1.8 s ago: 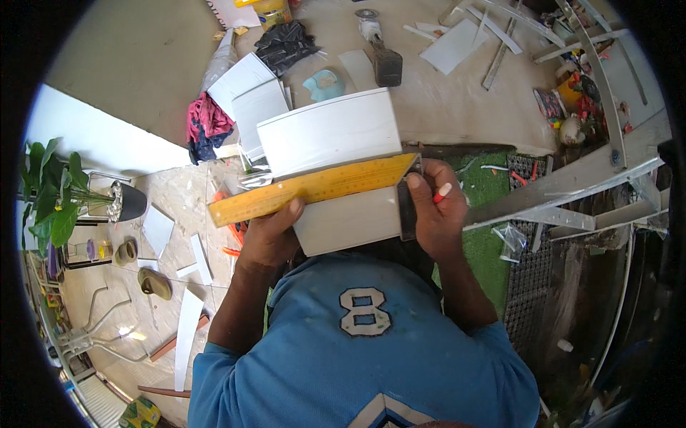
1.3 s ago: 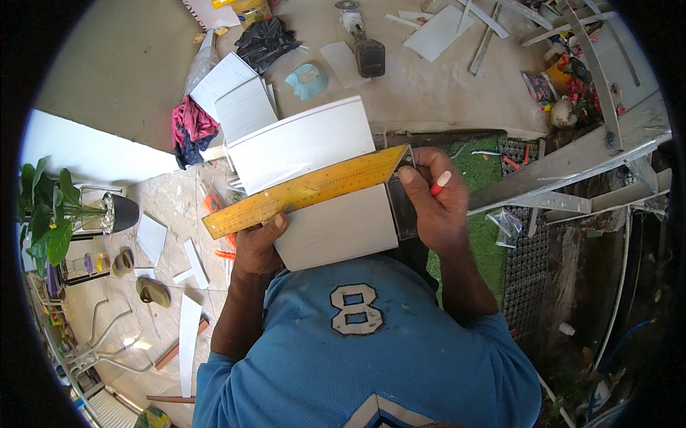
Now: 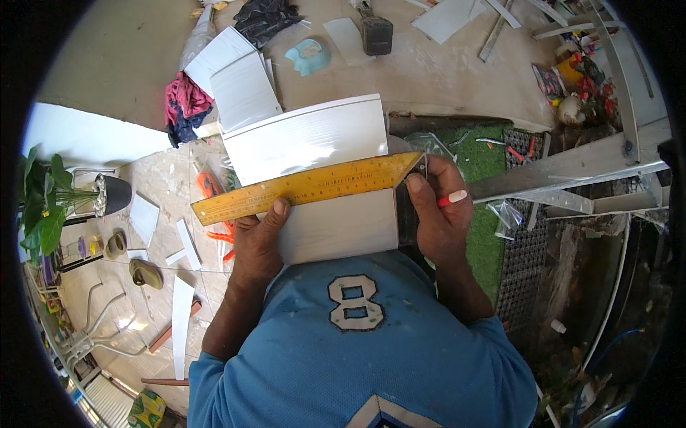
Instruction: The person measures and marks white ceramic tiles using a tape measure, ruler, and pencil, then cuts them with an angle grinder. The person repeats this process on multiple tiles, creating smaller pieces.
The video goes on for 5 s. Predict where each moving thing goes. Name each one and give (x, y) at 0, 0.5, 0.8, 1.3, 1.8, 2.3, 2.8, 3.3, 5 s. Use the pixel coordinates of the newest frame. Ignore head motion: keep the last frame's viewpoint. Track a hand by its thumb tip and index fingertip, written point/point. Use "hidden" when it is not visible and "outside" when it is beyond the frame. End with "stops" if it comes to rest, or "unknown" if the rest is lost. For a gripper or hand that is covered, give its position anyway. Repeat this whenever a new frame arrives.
white tile panel: (316, 180) (320, 178) (314, 174) (312, 171) (314, 175) (312, 174) (303, 171) (306, 162) (258, 125)
yellow try square ruler: (315, 185) (316, 183) (314, 179) (302, 175) (302, 181) (302, 179) (300, 177) (320, 95) (396, 59)
red pencil: (451, 199) (455, 197) (465, 184) (401, 163) (384, 159) (393, 153) (448, 132) (451, 125) (469, 141)
left hand: (278, 202)/(284, 184) (280, 198)/(290, 186) (278, 191)/(288, 178) (279, 189)/(284, 177) (284, 193)/(287, 181) (280, 194)/(282, 179) (270, 191)/(274, 176) (277, 166)/(283, 156) (244, 143)/(247, 132)
right hand: (413, 181)/(410, 162) (417, 179)/(414, 157) (437, 164)/(419, 153) (366, 164)/(366, 151) (348, 167)/(348, 157) (355, 156)/(356, 149) (422, 123)/(419, 121) (415, 116)/(417, 108) (441, 118)/(442, 114)

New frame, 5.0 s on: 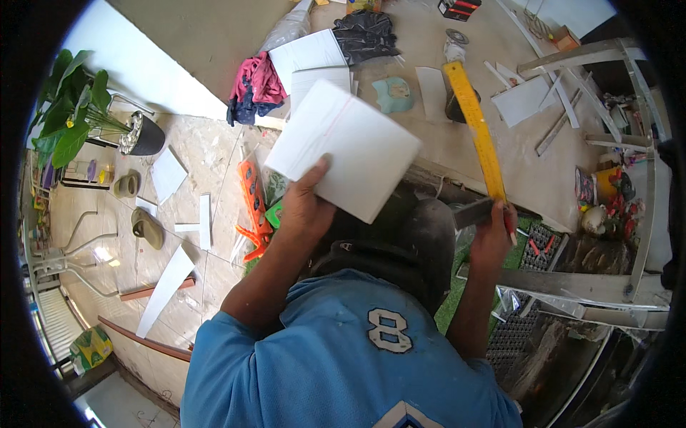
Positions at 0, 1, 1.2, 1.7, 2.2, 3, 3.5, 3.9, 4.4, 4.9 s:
white tile panel: (343, 150) (329, 120) (329, 117) (323, 112) stops
yellow try square ruler: (481, 139) (428, 110) stops
red pencil: (510, 232) hidden hidden (440, 149) (357, 156) (344, 123) (372, 100) (343, 131) (364, 134) (358, 133)
green tape measure: (275, 215) (275, 215) (275, 215) (282, 201) (277, 185) (257, 158) (256, 133) (261, 127) stops
left hand: (323, 162)/(325, 148) (322, 141)/(322, 140) (327, 144)/(332, 144) (285, 204)/(279, 187) (277, 196)/(277, 169) (280, 147)/(279, 152) (280, 129)/(268, 134) (288, 122)/(274, 129) (286, 126)/(283, 131) (285, 126)/(285, 128)
right hand: (497, 205)/(496, 200) (469, 145)/(468, 148) (460, 139)/(460, 139) (426, 140)/(423, 141) (338, 158)/(340, 158) (318, 129)/(323, 130) (344, 106)/(347, 110) (338, 133)/(336, 120) (363, 132)/(360, 121) (357, 130)/(354, 119)

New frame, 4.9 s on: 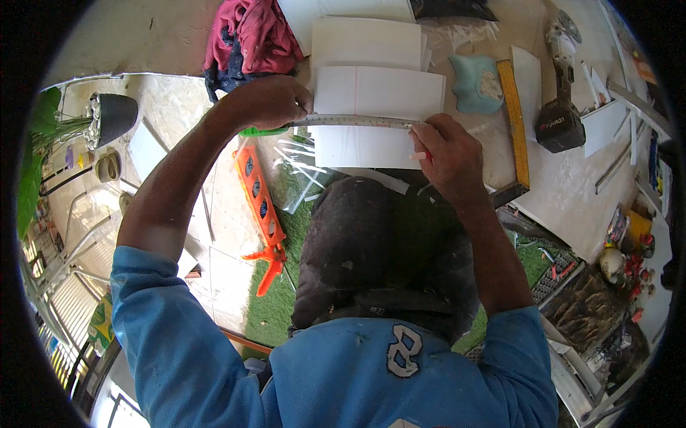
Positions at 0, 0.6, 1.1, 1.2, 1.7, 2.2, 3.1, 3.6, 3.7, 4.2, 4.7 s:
white tile panel: (378, 113) (378, 113) (378, 113) (378, 113) (378, 113) (378, 113) (378, 113) (378, 113) (378, 113) (378, 113) (378, 128)
yellow try square ruler: (517, 126) (517, 126) (517, 126) (517, 126) (517, 126) (517, 126) (517, 126) (517, 126) (517, 126) (510, 111) (510, 116)
red pencil: (422, 155) (484, 99) (402, 86) (384, 92) (373, 97) (369, 98) (371, 96) (557, 168) (550, 185) hidden hidden
green tape measure: (265, 129) (266, 129) (268, 129) (268, 129) (269, 128) (269, 128) (269, 128) (253, 218) (264, 216) (313, 188) (313, 204)
left hand: (301, 116)/(301, 114) (302, 117)/(300, 116) (299, 115)/(302, 115) (298, 115)/(300, 115) (303, 113)/(299, 114) (298, 116)/(301, 117) (301, 115)/(301, 115) (277, 196)/(271, 202) (284, 192)/(278, 192) (304, 141)/(297, 142) (324, 135)/(323, 132)
right hand: (419, 146)/(420, 133) (456, 78)/(439, 81) (397, 63)/(376, 90) (365, 82)/(358, 97) (354, 107)/(352, 107) (349, 109)/(348, 109) (353, 102)/(349, 100) (539, 161)/(533, 164) (534, 171)/(536, 183) (498, 161)/(520, 178) (523, 162)/(521, 170)

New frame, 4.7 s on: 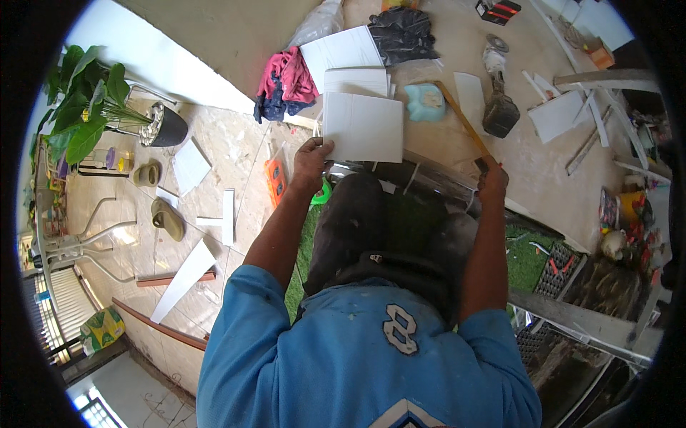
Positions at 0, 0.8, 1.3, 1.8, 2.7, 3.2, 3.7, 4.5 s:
white tile panel: (362, 127) (410, 262) (386, 305) (374, 315) (378, 325) (373, 320) (373, 319) (373, 312)
yellow try square ruler: (465, 124) (418, 237) (367, 269) (357, 264) (361, 249) (356, 248) (357, 251) (355, 246)
red pencil: hidden (540, 257) (487, 285) (467, 276) (479, 269) (472, 268) (472, 274) (472, 265)
left hand: (331, 141)/(330, 142) (328, 178)/(342, 168) (311, 233)/(333, 231) (303, 246)/(328, 214) (349, 279)/(381, 232) (356, 273)/(386, 228) (355, 273)/(381, 230) (354, 266)/(379, 222)
right hand: (484, 156)/(486, 165) (512, 243)/(508, 233) (460, 276)/(454, 262) (438, 268)/(435, 251) (455, 260)/(445, 242) (444, 261)/(433, 246) (443, 265)/(433, 251) (443, 257)/(434, 247)

